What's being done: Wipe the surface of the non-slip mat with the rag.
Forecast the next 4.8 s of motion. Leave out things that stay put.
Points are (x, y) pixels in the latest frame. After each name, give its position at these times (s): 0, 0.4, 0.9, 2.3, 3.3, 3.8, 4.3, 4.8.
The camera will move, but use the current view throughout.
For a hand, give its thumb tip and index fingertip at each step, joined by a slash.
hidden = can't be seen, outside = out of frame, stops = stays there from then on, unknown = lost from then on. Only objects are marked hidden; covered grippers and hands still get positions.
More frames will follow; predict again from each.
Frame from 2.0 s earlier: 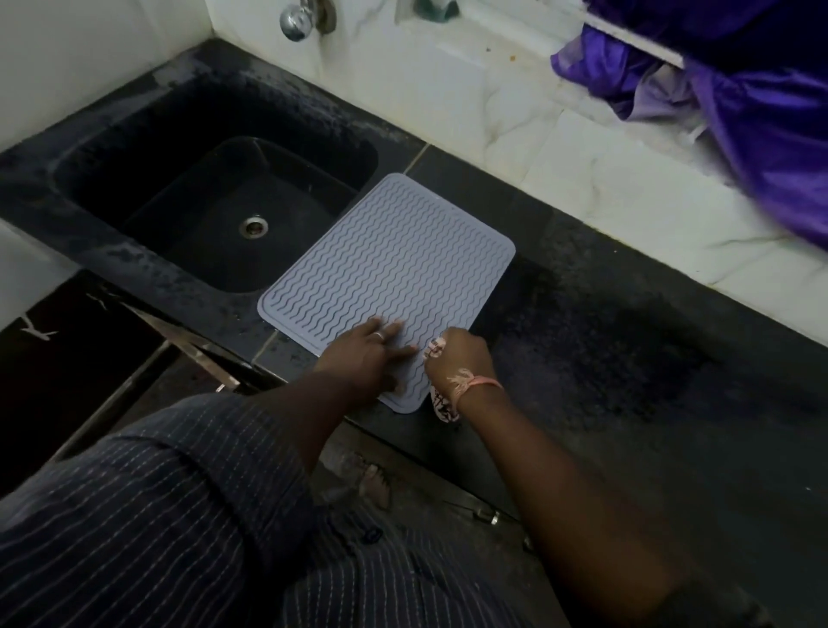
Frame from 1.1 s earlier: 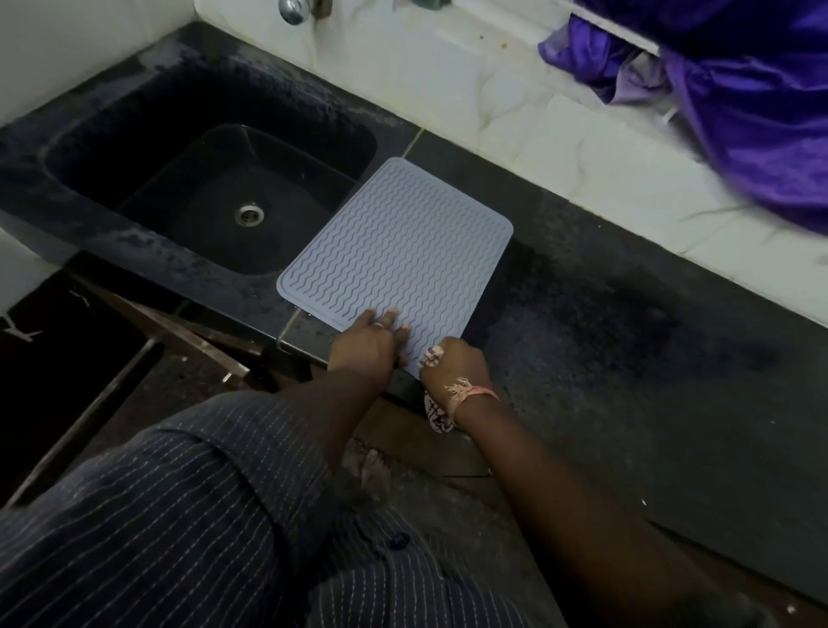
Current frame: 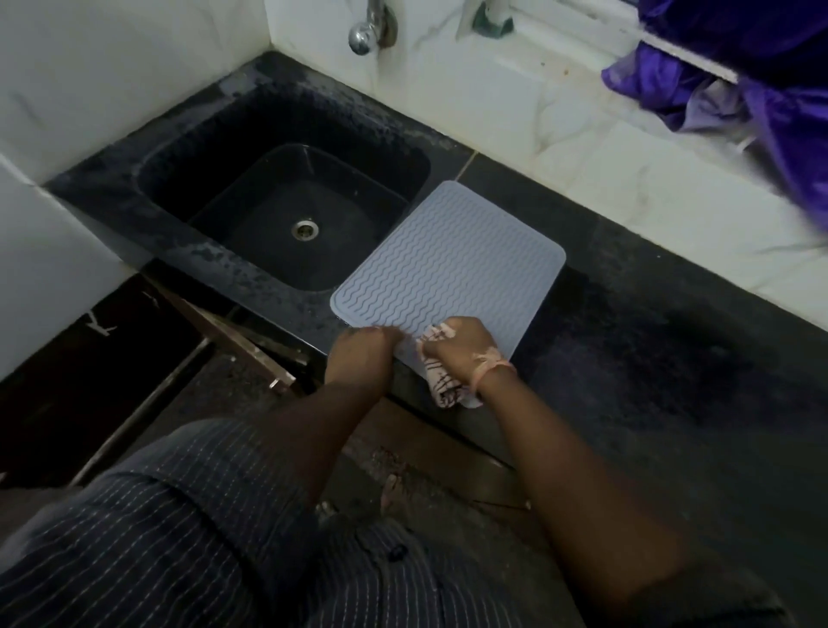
pink checked rag: (440, 365) (419, 352) (415, 344) (446, 337) (374, 320) (370, 309) (383, 295) (377, 292)
left hand: (389, 352)/(401, 338) (375, 342)/(374, 327) (378, 344)/(378, 336) (342, 340)/(338, 313) (349, 335)/(340, 310) (343, 331)/(341, 308) (313, 304)/(317, 295) (326, 294)/(326, 290)
right hand: (422, 345)/(435, 348) (417, 358)/(410, 350) (409, 352)/(414, 350) (429, 343)/(418, 336) (370, 324)/(371, 312) (364, 324)/(368, 305) (367, 268)/(364, 279) (379, 278)/(368, 242)

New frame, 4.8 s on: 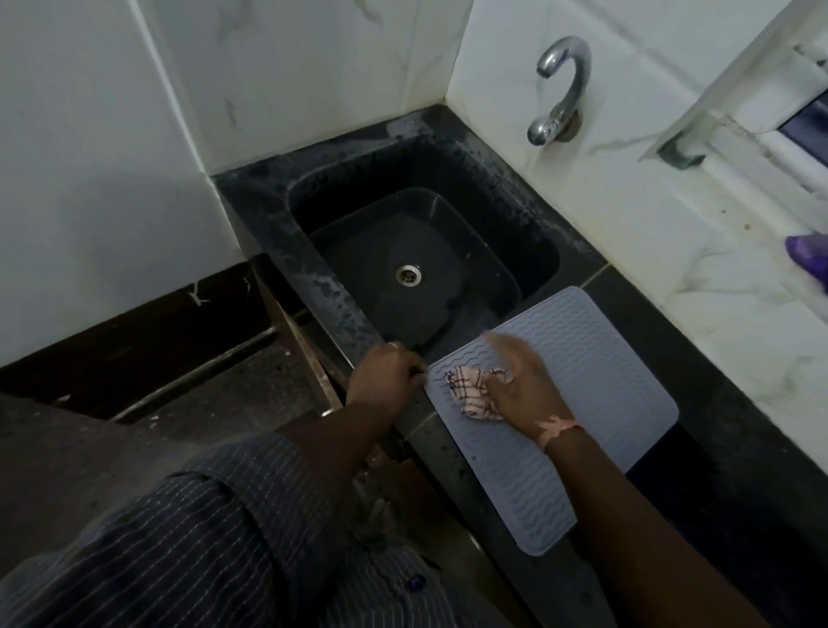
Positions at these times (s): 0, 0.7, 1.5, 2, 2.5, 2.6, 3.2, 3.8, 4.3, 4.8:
pink checked rag: (476, 391) (436, 375) (438, 386) (507, 328) (507, 328) (514, 324) (526, 316) (553, 301) (550, 305) (559, 300)
left hand: (425, 373)/(425, 367) (410, 364)/(414, 373) (413, 369)/(419, 373) (432, 348)/(435, 354) (451, 350)/(453, 353) (450, 352)/(452, 356) (465, 341)/(461, 345) (496, 334)/(495, 336) (524, 326)/(521, 322) (555, 320)/(550, 311)
right hand: (483, 378)/(484, 337) (431, 383)/(431, 365) (435, 396)/(438, 378) (504, 335)/(509, 325) (507, 330)/(511, 324) (517, 327)/(523, 320) (529, 316)/(532, 314) (557, 300)/(559, 306) (553, 303)/(553, 306) (560, 295)/(557, 303)

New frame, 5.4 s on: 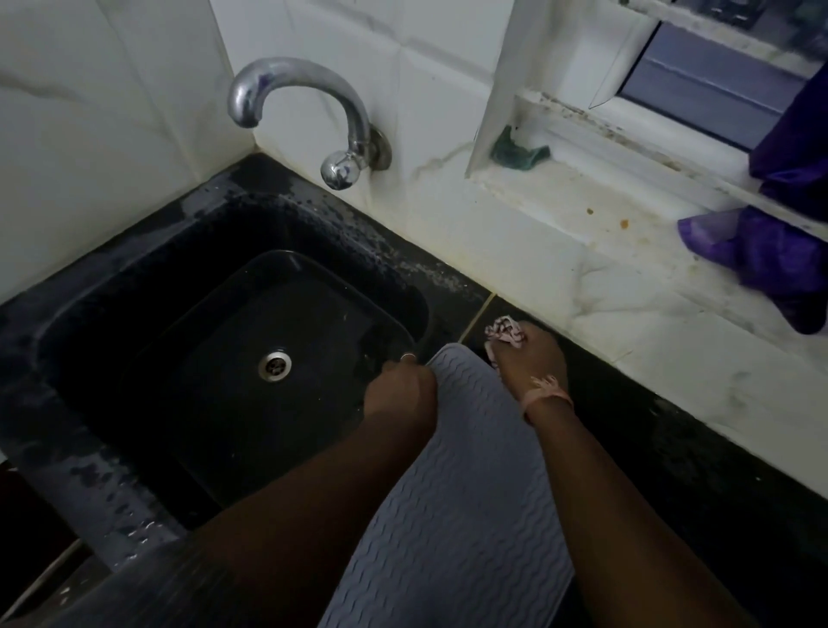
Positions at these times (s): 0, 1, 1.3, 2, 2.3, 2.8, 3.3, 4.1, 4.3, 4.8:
pink checked rag: (506, 333) (467, 380) (518, 389) (537, 395) (540, 433) (331, 560) (481, 379) (564, 455) (553, 477) outside
left hand: (426, 395)/(424, 379) (442, 391)/(440, 351) (445, 389)/(440, 348) (455, 401)/(454, 359) (402, 434)/(423, 403) (296, 550)/(315, 544) (300, 550)/(322, 523) outside/(357, 531) outside/(395, 564) outside/(393, 572)
right hand: (491, 342)/(493, 353) (477, 384)/(477, 365) (529, 395)/(540, 394) (546, 410)/(557, 400) (528, 438)/(536, 430) (346, 588)/(327, 533) (490, 398)/(490, 362) (579, 474)/(573, 438) (569, 504)/(566, 455) outside

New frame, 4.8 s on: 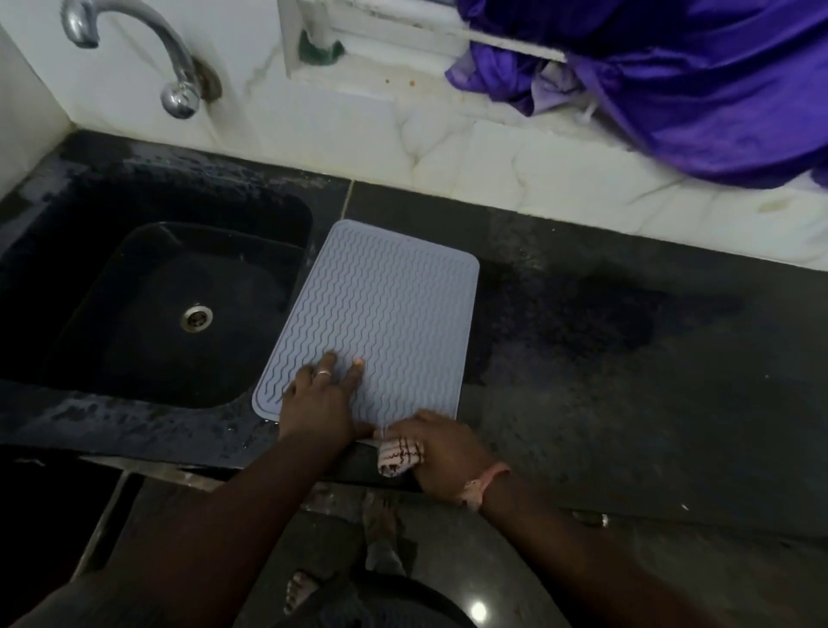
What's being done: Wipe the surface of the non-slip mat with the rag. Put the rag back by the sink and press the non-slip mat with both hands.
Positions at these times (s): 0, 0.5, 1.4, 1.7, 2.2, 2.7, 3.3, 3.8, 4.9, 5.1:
pink checked rag: (399, 454) (413, 380) (356, 348) (371, 306) (393, 247) (340, 230) (379, 243) (463, 243) (315, 242) (277, 236)
left hand: (382, 425)/(357, 353) (355, 428)/(347, 376) (315, 291)/(365, 323) (361, 279)/(367, 290) (374, 225)/(390, 238) (374, 263)/(357, 233) (377, 273)/(346, 226) (375, 267)/(348, 234) (263, 165)/(322, 210) (254, 230)/(281, 241)
right hand: (404, 464)/(387, 438) (420, 396)/(406, 368) (323, 346)/(331, 304) (358, 314)/(361, 275) (395, 244)/(384, 237) (347, 223)/(340, 219) (391, 239)/(387, 230) (405, 278)/(444, 257) (342, 219)/(333, 197) (308, 182)/(292, 158)

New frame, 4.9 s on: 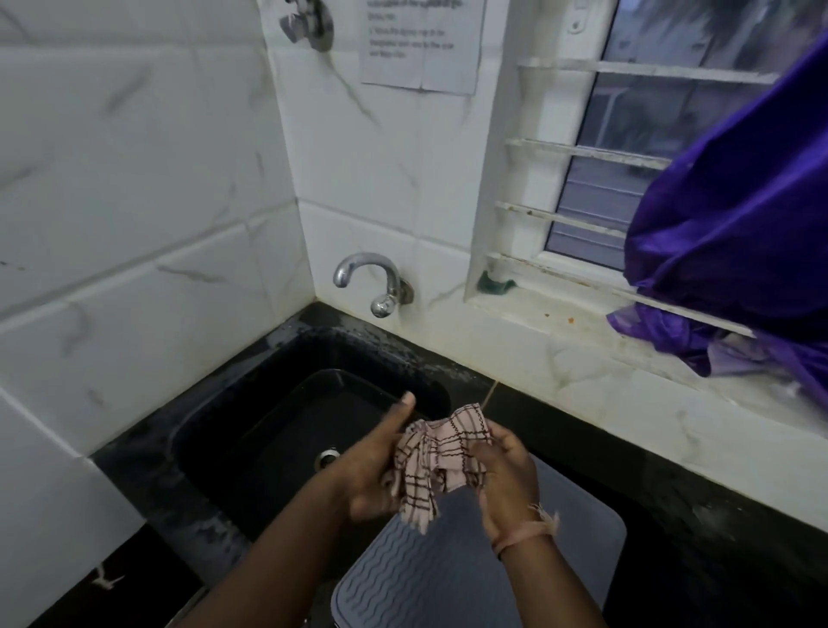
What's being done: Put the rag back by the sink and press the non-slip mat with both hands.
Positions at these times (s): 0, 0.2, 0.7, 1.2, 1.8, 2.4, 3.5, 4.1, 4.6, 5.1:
grey ribbed non-slip mat: (479, 563) (479, 563) (479, 563) (479, 563) (479, 563) (479, 563) (484, 577) (529, 522) (523, 516) (532, 500)
pink checked rag: (440, 460) (411, 444) (302, 376) (295, 354) (322, 304) (321, 312) stops
left hand: (416, 398)/(454, 437) (392, 441)/(412, 448) (276, 333)/(318, 364) (275, 333)/(287, 340) (301, 299)/(310, 299) (326, 327)/(335, 330) (435, 491)/(426, 484) (493, 431)/(501, 432) (498, 454)/(496, 423) (518, 472)/(512, 434)
right hand: (470, 447)/(468, 424) (449, 411)/(442, 389) (264, 405)/(260, 376) (279, 351)/(281, 344) (316, 305)/(327, 305) (332, 338)/(326, 344) (567, 610)/(575, 610) (634, 509)/(635, 497) (563, 487)/(581, 487) (533, 467)/(554, 470)

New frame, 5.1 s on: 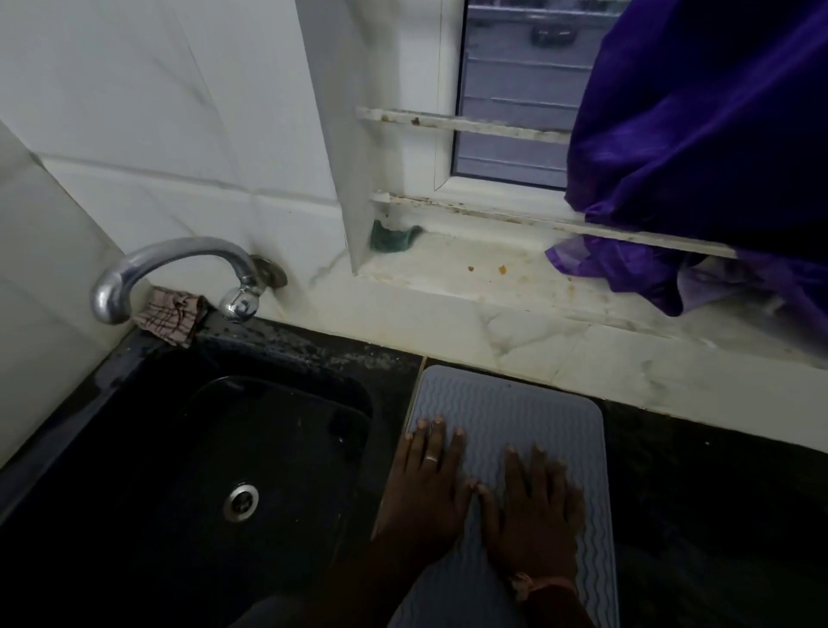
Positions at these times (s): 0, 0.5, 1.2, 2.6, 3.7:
grey ribbed non-slip mat: (492, 502) (496, 498) (502, 521) stops
left hand: (471, 481)/(456, 430) (471, 470)/(456, 422) (464, 518)/(451, 465) (469, 518)/(452, 459) (456, 591)/(457, 521)
right hand: (487, 481)/(511, 459) (487, 474)/(513, 450) (526, 527)/(560, 491) (530, 513)/(571, 478) (503, 582)/(521, 541)

